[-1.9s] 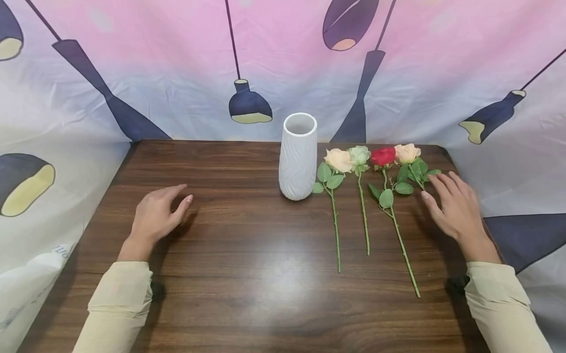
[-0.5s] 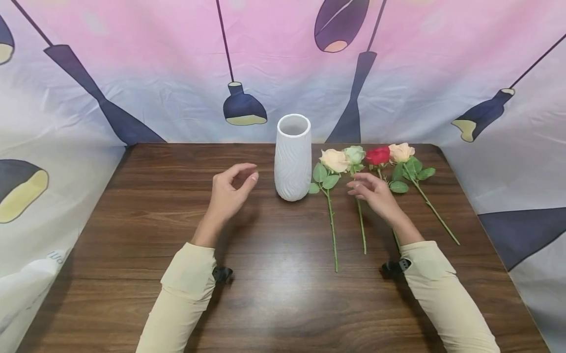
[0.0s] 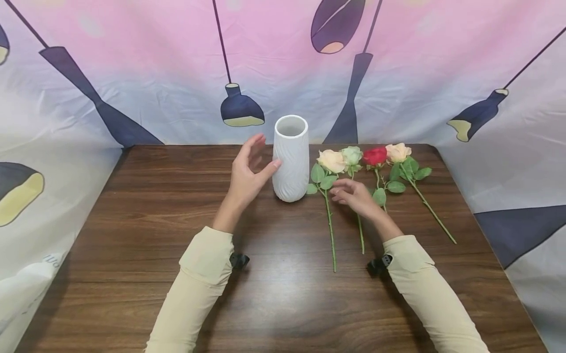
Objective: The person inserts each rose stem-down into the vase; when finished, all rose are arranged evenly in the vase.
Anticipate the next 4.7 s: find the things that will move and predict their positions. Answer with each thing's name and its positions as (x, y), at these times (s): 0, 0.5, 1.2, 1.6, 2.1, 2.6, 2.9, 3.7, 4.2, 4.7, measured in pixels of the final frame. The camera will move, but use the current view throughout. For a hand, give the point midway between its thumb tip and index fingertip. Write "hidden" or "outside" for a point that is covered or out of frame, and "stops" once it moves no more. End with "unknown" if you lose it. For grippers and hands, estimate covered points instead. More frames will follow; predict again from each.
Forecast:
peach rose: (331, 163) (331, 163) (331, 160) (328, 156) (336, 135) (365, 87) (394, 65) (424, 37) (431, 27) outside
left hand: (264, 147) (280, 134) (286, 130) (286, 131) (287, 132) (286, 132) (286, 132) (285, 134) stops
right hand: (328, 188) (321, 193) (322, 196) (320, 190) (321, 175) (333, 133) (342, 113) (356, 89) (357, 81) (376, 37)

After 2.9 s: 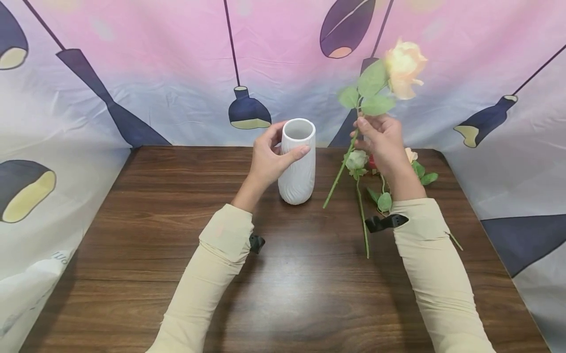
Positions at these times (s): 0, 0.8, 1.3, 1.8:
peach rose: (402, 71) (434, 43) (440, 33) outside
right hand: (350, 117) (364, 93) (366, 85) (386, 43)

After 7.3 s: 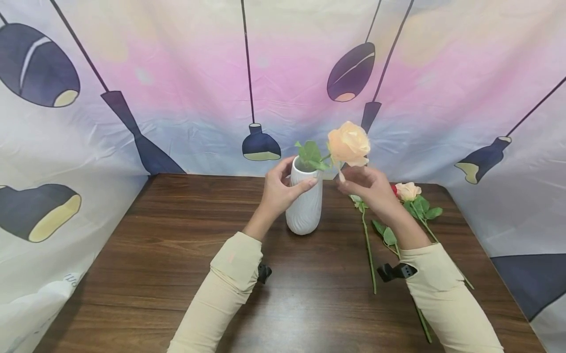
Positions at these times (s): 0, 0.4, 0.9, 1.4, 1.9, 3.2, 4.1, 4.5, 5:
pale green rose: (357, 200) (357, 200) (357, 200) (357, 200) (362, 196) (348, 197) (359, 178) (370, 164) (395, 147)
right hand: (335, 178) (355, 197) (363, 211) (358, 218) (359, 220) (347, 217) (350, 202) (356, 190) (368, 176)

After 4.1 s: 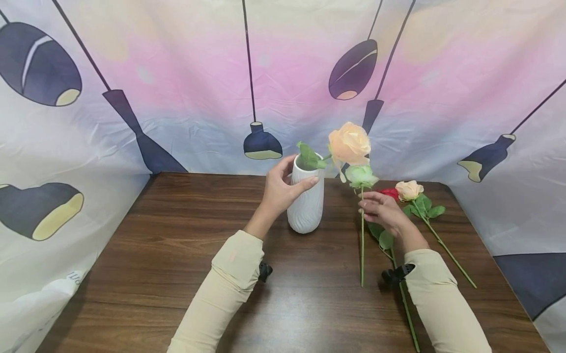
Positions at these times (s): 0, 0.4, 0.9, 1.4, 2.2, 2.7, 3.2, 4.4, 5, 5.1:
pale green rose: (361, 177) (372, 163) (397, 145) (436, 124) (497, 102) (519, 89) (489, 73) (401, 98) (368, 116) (358, 121)
right hand: (352, 201) (357, 189) (370, 175) (390, 154) (425, 124) (436, 107) (410, 104) (351, 128) (330, 143) (325, 145)

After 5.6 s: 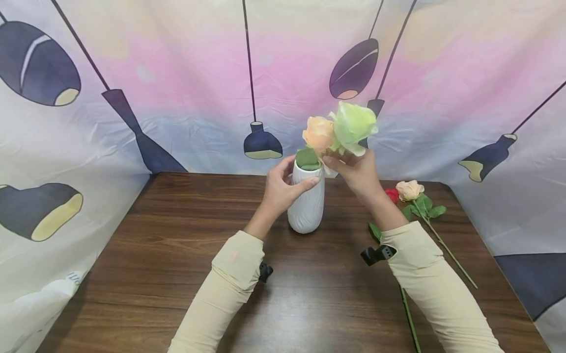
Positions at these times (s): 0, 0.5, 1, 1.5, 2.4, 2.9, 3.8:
red rose: (392, 195) (392, 195) (392, 195) (392, 195) (391, 202) (391, 203) (389, 183)
right hand: (322, 148) (325, 150) (342, 171) (368, 199) (385, 220) (383, 222) (377, 204)

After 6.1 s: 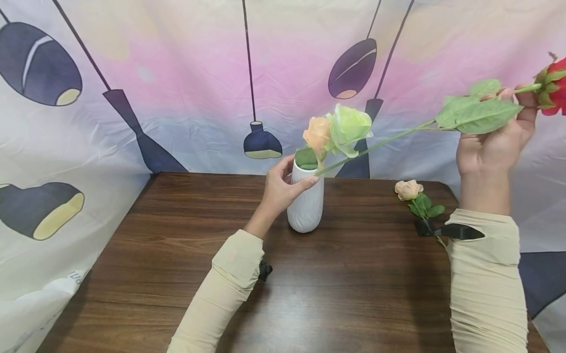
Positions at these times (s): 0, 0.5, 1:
right hand: (510, 86) (535, 85) unknown

